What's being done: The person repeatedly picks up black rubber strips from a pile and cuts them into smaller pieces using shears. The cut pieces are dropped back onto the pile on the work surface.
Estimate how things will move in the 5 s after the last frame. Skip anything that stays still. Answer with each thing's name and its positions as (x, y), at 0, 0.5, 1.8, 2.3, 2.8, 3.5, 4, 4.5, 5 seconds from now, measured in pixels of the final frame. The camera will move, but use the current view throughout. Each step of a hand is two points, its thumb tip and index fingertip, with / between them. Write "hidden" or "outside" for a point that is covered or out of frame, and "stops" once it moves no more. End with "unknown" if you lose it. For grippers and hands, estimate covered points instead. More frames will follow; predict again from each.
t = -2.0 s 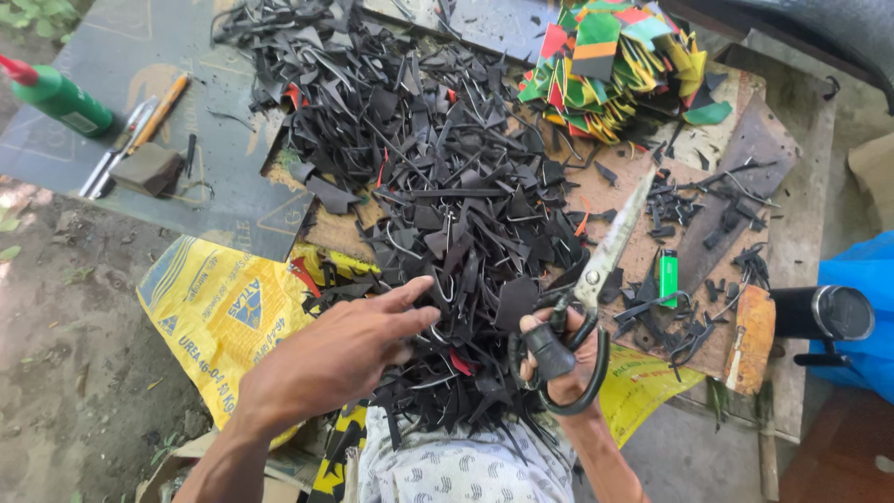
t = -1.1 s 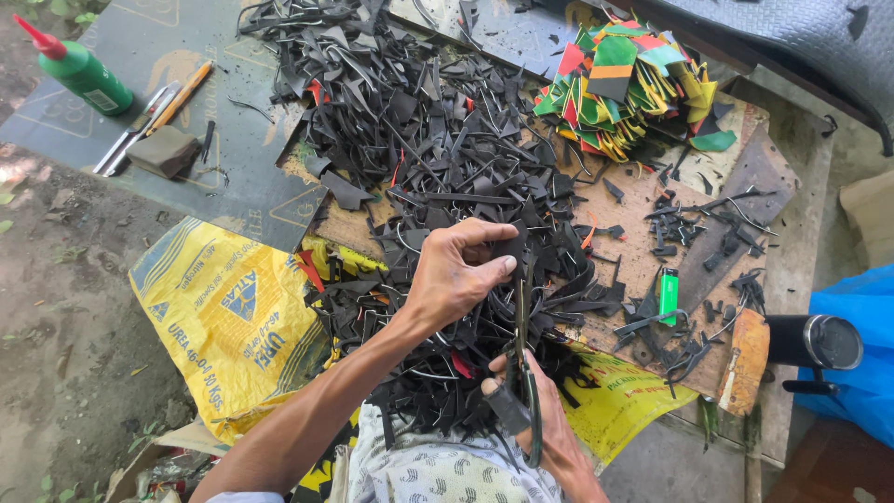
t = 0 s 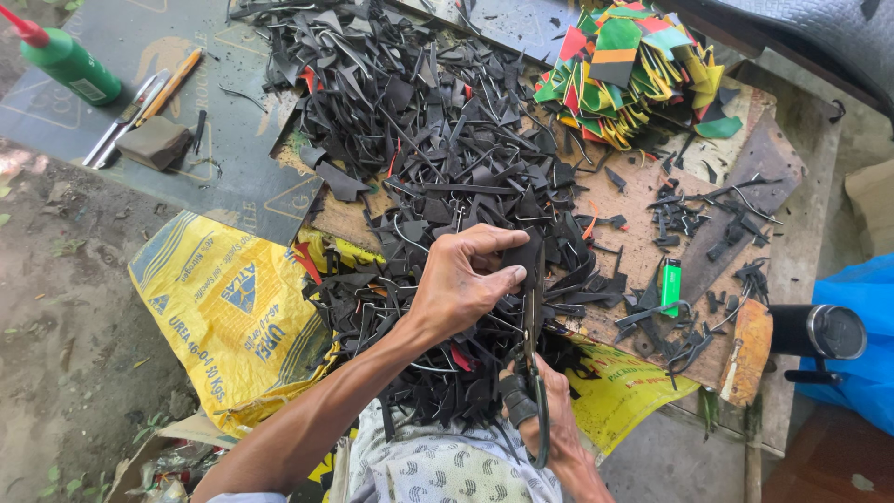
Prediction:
large metal shears with black handles: (531, 342) (530, 347) (530, 353) (530, 359) (542, 351) (570, 347) (562, 345) (574, 341) (587, 354)
small rounded black rubber piece: (524, 257) (524, 263) (523, 268) (525, 278) (536, 296) (505, 53) hidden hidden hidden
thin black rubber strip: hidden hidden hidden hidden hidden hidden hidden (509, 157) (607, 195)
left hand: (522, 272)/(530, 237) (523, 279)/(530, 246) (524, 282)/(530, 250) (527, 291)/(533, 256) (542, 309)/(546, 274) (537, 55)/(527, 47) (464, 186)/(467, 176) (509, 166)/(506, 165) (612, 204)/(612, 209)
right hand: (509, 374)/(512, 383) (517, 389)/(512, 390) (513, 394)/(509, 400) (513, 399)/(503, 401) (520, 379)/(510, 387) (545, 369)/(550, 393) (536, 367)/(540, 387) (548, 366)/(547, 380) (578, 345)/(573, 354)

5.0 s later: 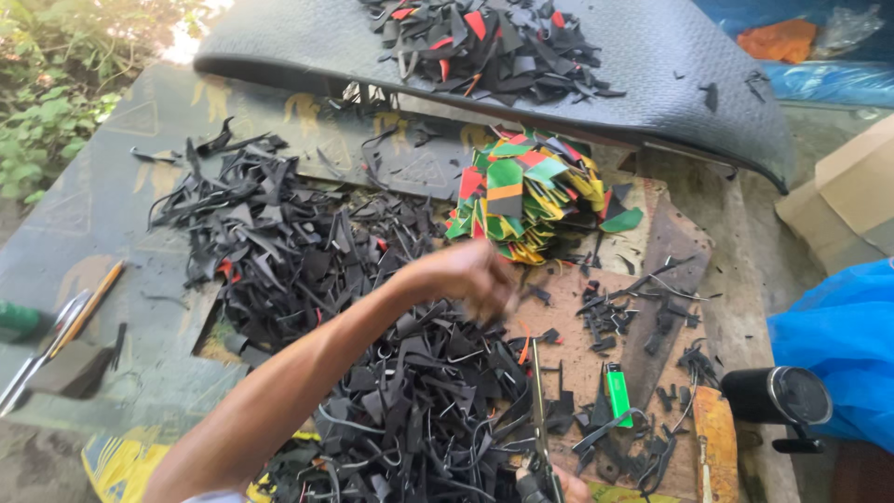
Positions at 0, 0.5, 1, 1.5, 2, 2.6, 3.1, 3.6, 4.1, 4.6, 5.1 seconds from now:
large metal shears with black handles: (541, 444) (557, 428) (527, 413) (533, 423) (517, 431) (524, 432) (529, 435) (519, 395) (511, 378) (502, 454) (493, 453)
L-shaped black rubber piece: hidden hidden hidden hidden hidden (428, 359) (425, 322) (434, 347) (456, 368) (431, 333) (461, 356)
left hand: (508, 305)/(512, 308) (451, 252)/(432, 215) (390, 413)/(371, 344) (331, 350)/(321, 310) (340, 266)/(336, 264) (409, 354)/(409, 336) (428, 326)/(427, 312) (425, 344)/(431, 336) (452, 376)/(454, 369) (428, 351)/(434, 321) (452, 379)/(447, 338)
right hand: (529, 437)/(528, 447) (539, 446)/(539, 459) (515, 440)/(527, 463) (524, 457)/(528, 475) (502, 460)/(516, 484) (506, 461)/(517, 490) (507, 469)/(517, 493) (490, 431)/(485, 446) (464, 417)/(468, 417) outside/(484, 489) (470, 489)/(476, 489)

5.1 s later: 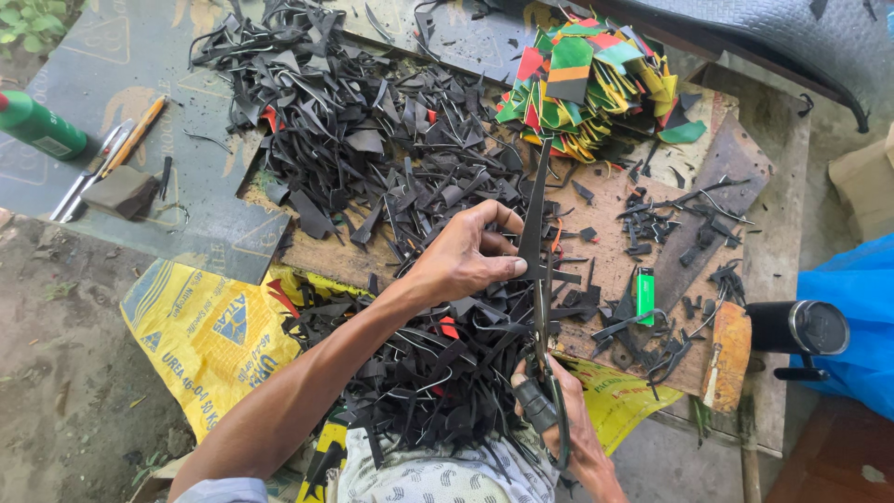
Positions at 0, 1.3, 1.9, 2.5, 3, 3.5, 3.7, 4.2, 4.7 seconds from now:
large metal shears with black handles: (542, 349) (545, 357) (525, 341) (527, 340) (530, 345) (530, 350) (529, 352) (532, 349) (544, 345)
L-shaped black rubber piece: (532, 249) (507, 245) (525, 247) (528, 256) (531, 262) (532, 259) (533, 260) (532, 271) (548, 281)
left hand: (521, 269)/(518, 231) (491, 233)/(481, 193) (509, 253)/(519, 208) (513, 266)/(521, 219) (517, 265)/(526, 228) (520, 270)/(529, 233) (521, 273)/(529, 239) (523, 281)/(533, 248) (537, 293)/(543, 264)
right hand: (517, 377)/(520, 379) (516, 387)/(523, 404) (491, 379)/(503, 381) (491, 382)/(508, 376) (509, 386)/(510, 387) (516, 394)/(512, 396) (515, 399)/(506, 398) (506, 393)/(510, 392) (519, 375)/(519, 374)

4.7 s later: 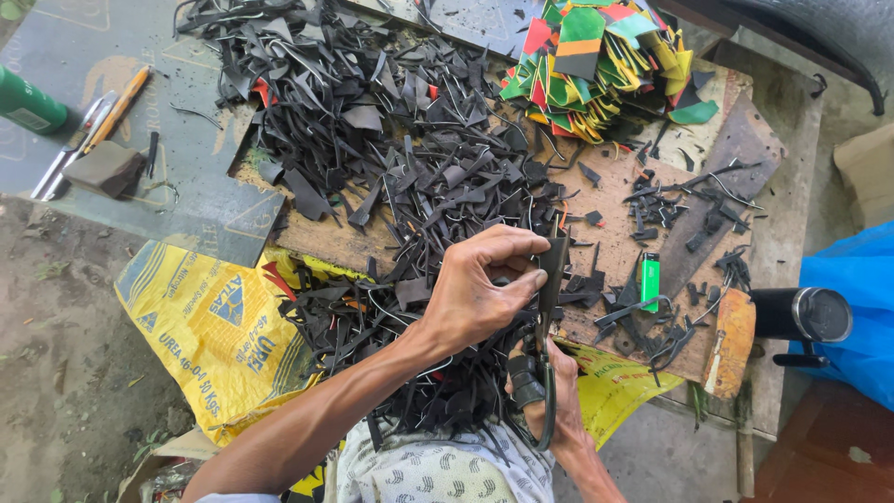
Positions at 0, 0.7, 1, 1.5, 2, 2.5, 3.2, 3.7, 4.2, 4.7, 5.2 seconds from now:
large metal shears with black handles: (543, 330) (542, 322) (585, 324) (593, 337) (584, 338) (541, 342) (530, 339) (534, 338) (535, 338) (566, 343) (539, 334)
L-shaped black rubber piece: (550, 265) (547, 255) (535, 225) (554, 227) hidden hidden hidden hidden hidden hidden hidden
tapered black rubber strip: hidden hidden hidden hidden (524, 201) (514, 211) (531, 227) (535, 230) (534, 236) (515, 223) (516, 249)
left hand: (539, 278)/(546, 248) (542, 272)/(533, 226) (523, 245)/(512, 189) (572, 230)/(573, 212) (499, 214)/(498, 193) (509, 248)/(506, 216) (522, 265)/(527, 230) (524, 268)/(531, 232) (525, 273)/(529, 233) (490, 221)/(478, 173) (508, 238)/(509, 212)
right hand: (518, 360)/(518, 359) (523, 358)/(512, 362) (561, 350)/(551, 357) (565, 358)/(559, 378) (556, 359)/(557, 381) (511, 372)/(516, 385) (492, 370)/(509, 366) (516, 374)/(512, 378) (523, 375)/(513, 382) (542, 370)/(533, 376) (511, 365)/(513, 369)

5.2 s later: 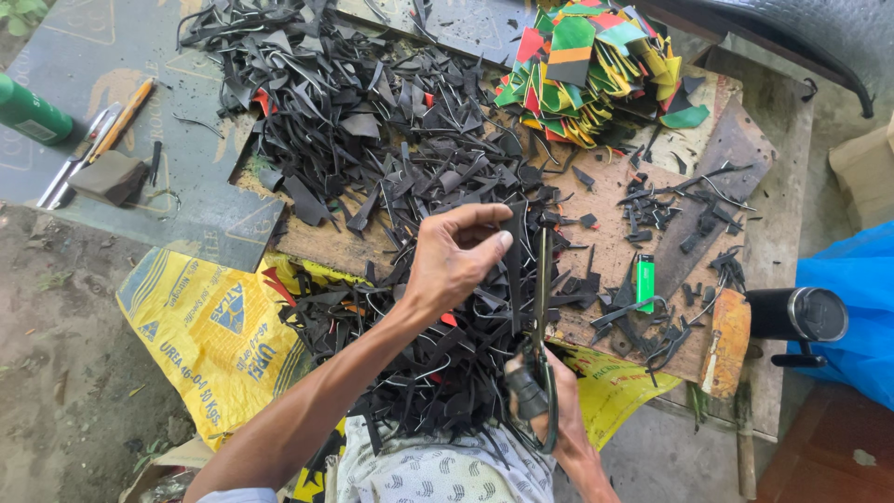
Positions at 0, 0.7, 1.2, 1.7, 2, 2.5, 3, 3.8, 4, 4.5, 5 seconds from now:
large metal shears with black handles: (539, 335) (534, 333) (536, 336) (538, 338) (541, 345) (562, 334) (550, 333) (593, 333) (591, 339) (593, 341) (566, 343)
tapered black rubber strip: (515, 251) (535, 287) (536, 290) (539, 296) (543, 308) (512, 246) (505, 224) (537, 215) hidden hidden hidden
small black rubber scrap: hidden hidden hidden hidden hidden hidden hidden hidden hidden (447, 230) (381, 240)
left hand: (508, 240)/(509, 215) (533, 278)/(538, 249) (532, 280)/(537, 250) (536, 289)/(541, 258) (537, 302)/(543, 274) (507, 225)/(503, 189) (494, 210)/(494, 171) (547, 218)/(549, 198) (530, 310)/(510, 296) (440, 214)/(441, 219) (379, 230)/(380, 222)
right hand: (511, 366)/(514, 371) (517, 366)/(511, 365) (501, 369)/(514, 373) (504, 369)/(514, 378) (523, 369)/(510, 374) (536, 358)/(534, 387) (525, 359)/(531, 389) (564, 353)/(566, 378) (563, 359)/(565, 383) (564, 365)/(566, 383) (545, 366)/(559, 394)

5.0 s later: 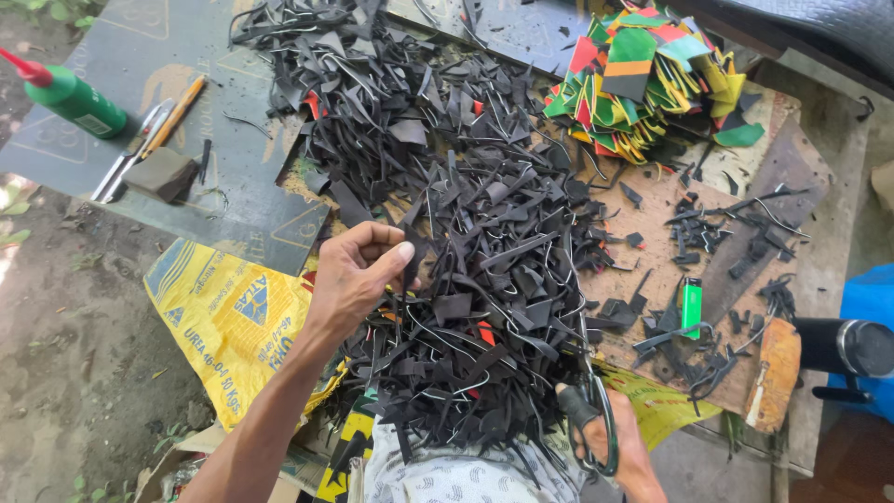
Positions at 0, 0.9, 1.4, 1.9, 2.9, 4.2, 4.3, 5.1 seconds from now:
large metal shears with black handles: (588, 370) (555, 349) (635, 364) (611, 336) (554, 350) (570, 366) (581, 354) (534, 361)
bunch of black rubber scraps: (514, 286) (531, 262) (511, 214) stops
angular black rubber piece: hidden hidden hidden hidden (490, 220) (414, 195) (452, 222) (502, 233)
left hand: (410, 248)/(410, 238) (515, 303)/(506, 265) (401, 285)/(389, 257) (461, 370)/(490, 358) (465, 218)/(466, 209) (419, 218)/(412, 202) (434, 228)/(423, 195) (490, 249)/(490, 212)
right hand: (566, 393)/(578, 422) (551, 367)/(547, 366) (615, 386)/(624, 404) (587, 358)/(593, 384) (526, 372)/(541, 397) (567, 403)/(568, 397) (556, 387)/(573, 405) (501, 395)/(510, 397)

